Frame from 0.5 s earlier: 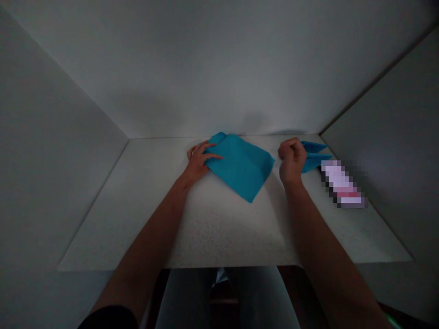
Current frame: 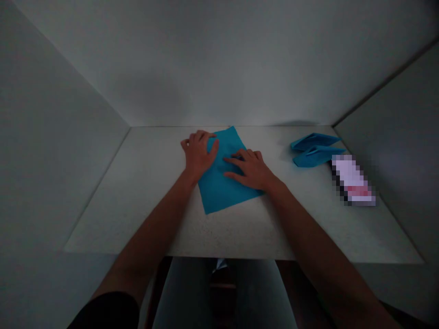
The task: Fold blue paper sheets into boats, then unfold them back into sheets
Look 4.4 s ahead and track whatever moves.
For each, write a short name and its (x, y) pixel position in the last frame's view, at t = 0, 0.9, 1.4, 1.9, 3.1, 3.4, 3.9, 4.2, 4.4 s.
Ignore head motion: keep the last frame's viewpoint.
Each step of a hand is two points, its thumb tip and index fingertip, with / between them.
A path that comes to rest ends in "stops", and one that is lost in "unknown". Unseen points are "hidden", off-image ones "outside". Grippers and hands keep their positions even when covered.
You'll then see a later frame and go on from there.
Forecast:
blue paper sheet: (225, 174) (156, 179) (143, 181) stops
blue origami boat paper: (315, 157) (315, 157) (315, 157) (293, 155) (232, 156) (233, 157) (231, 162) (237, 159) (238, 160)
left hand: (215, 141)/(213, 135) (169, 177)/(169, 160) (306, 162)/(292, 151) (275, 136)/(269, 137) (219, 144)/(211, 134) (223, 148)/(220, 140) (223, 148)/(217, 138) (228, 152)/(224, 148) (227, 152)/(224, 152)
right hand: (226, 173)/(225, 159) (243, 150)/(240, 144) (246, 144)/(245, 141) (240, 151)/(239, 144) (247, 153)/(245, 140) (245, 153)/(246, 146) (239, 156)/(240, 144) (246, 148)/(243, 146) (247, 149)/(242, 147)

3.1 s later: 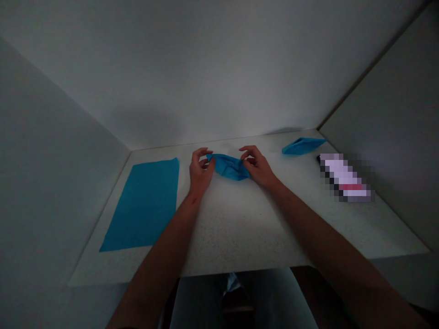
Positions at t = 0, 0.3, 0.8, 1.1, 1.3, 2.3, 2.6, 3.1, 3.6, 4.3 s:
blue origami boat paper: (229, 167) (230, 168) (229, 173) (234, 170) (236, 171) (237, 170) (239, 155) (241, 153) (246, 154) (227, 172)
left hand: (216, 157)/(207, 149) (219, 161)/(216, 154) (220, 161)/(213, 153) (225, 164)/(221, 161) (224, 165)/(222, 164) (226, 166)/(228, 166) (239, 181)/(230, 165) (223, 163)/(222, 164) (223, 161)/(227, 171) (218, 160)/(219, 157)
right hand: (243, 163)/(240, 151) (241, 163)/(241, 157) (236, 167)/(235, 156) (241, 158)/(238, 157) (242, 159)/(237, 158) (251, 147)/(250, 156) (255, 142)/(255, 147) (259, 140)/(260, 148) (268, 141)/(267, 146) (234, 161)/(243, 153)

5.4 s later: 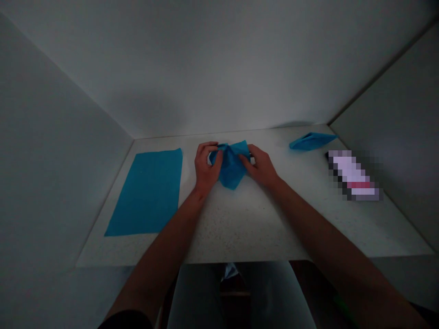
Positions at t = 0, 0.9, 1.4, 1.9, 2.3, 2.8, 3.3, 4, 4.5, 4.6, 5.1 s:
blue origami boat paper: (232, 164) (229, 147) (244, 144) (245, 150) (252, 152) (236, 149) (156, 168) (164, 189) (159, 193) stops
blue origami boat paper: (311, 141) (311, 141) (311, 141) (311, 141) (311, 141) (311, 141) (311, 141) (311, 141) (311, 141) (314, 142) (276, 126)
left hand: (222, 149)/(220, 152) (185, 144)/(190, 147) (204, 143)/(206, 143) (227, 152)/(231, 150) (227, 152)/(225, 155) (194, 139)/(194, 143) (125, 201)/(102, 201) (166, 208)/(155, 192) (304, 150)/(303, 137) (305, 145)/(308, 137) (257, 130)/(260, 116)
right hand: (238, 157)/(239, 153) (253, 140)/(261, 142) (269, 133)/(270, 134) (266, 136)/(248, 137) (269, 134)/(253, 138) (269, 136)/(273, 138) (263, 139)/(266, 141) (259, 143)/(261, 143) (256, 142)/(254, 143) (252, 143)/(251, 144) (255, 145)/(253, 146)

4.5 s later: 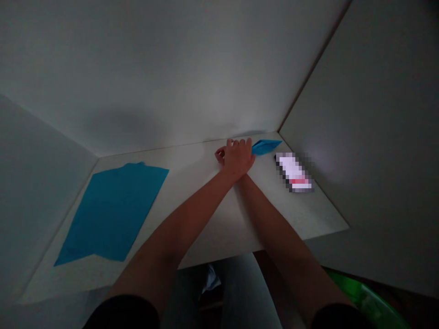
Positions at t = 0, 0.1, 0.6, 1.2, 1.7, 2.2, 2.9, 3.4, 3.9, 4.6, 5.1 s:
blue origami boat paper: (265, 146) (265, 147) (228, 135) (203, 160) (209, 181) (202, 184) (197, 178) (198, 169) (199, 168) (209, 172) (208, 163)
left hand: (253, 155)/(252, 144) (255, 150)/(257, 143) (208, 141)/(210, 129) (203, 180)/(206, 166) (198, 172)/(197, 161) (197, 169)/(193, 165) (177, 158)/(180, 164) (172, 158)/(176, 165) (191, 162)/(182, 153) (196, 166)/(202, 158) (178, 158)/(179, 170)
right hand: (215, 151)/(214, 152) (212, 152)/(212, 153) (214, 154)/(214, 155) (205, 162)/(206, 154) (206, 172)/(199, 164) (202, 174)/(194, 158) (199, 175)/(198, 164) (208, 166)/(201, 155) (208, 161)/(206, 149) (204, 157)/(206, 157) (232, 138)/(231, 149)

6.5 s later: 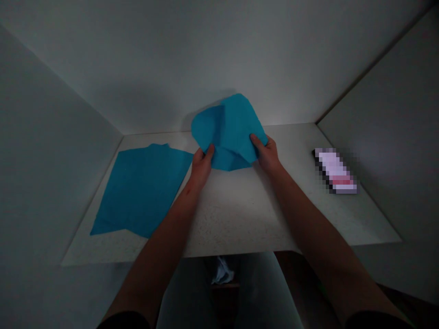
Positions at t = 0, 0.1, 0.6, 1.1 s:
left hand: (213, 142)/(213, 145) (204, 139)/(204, 143) (184, 138)/(190, 148) unknown
right hand: (252, 135)/(248, 134) (259, 131)/(255, 131) (267, 129)/(267, 134) (262, 132)/(264, 136)

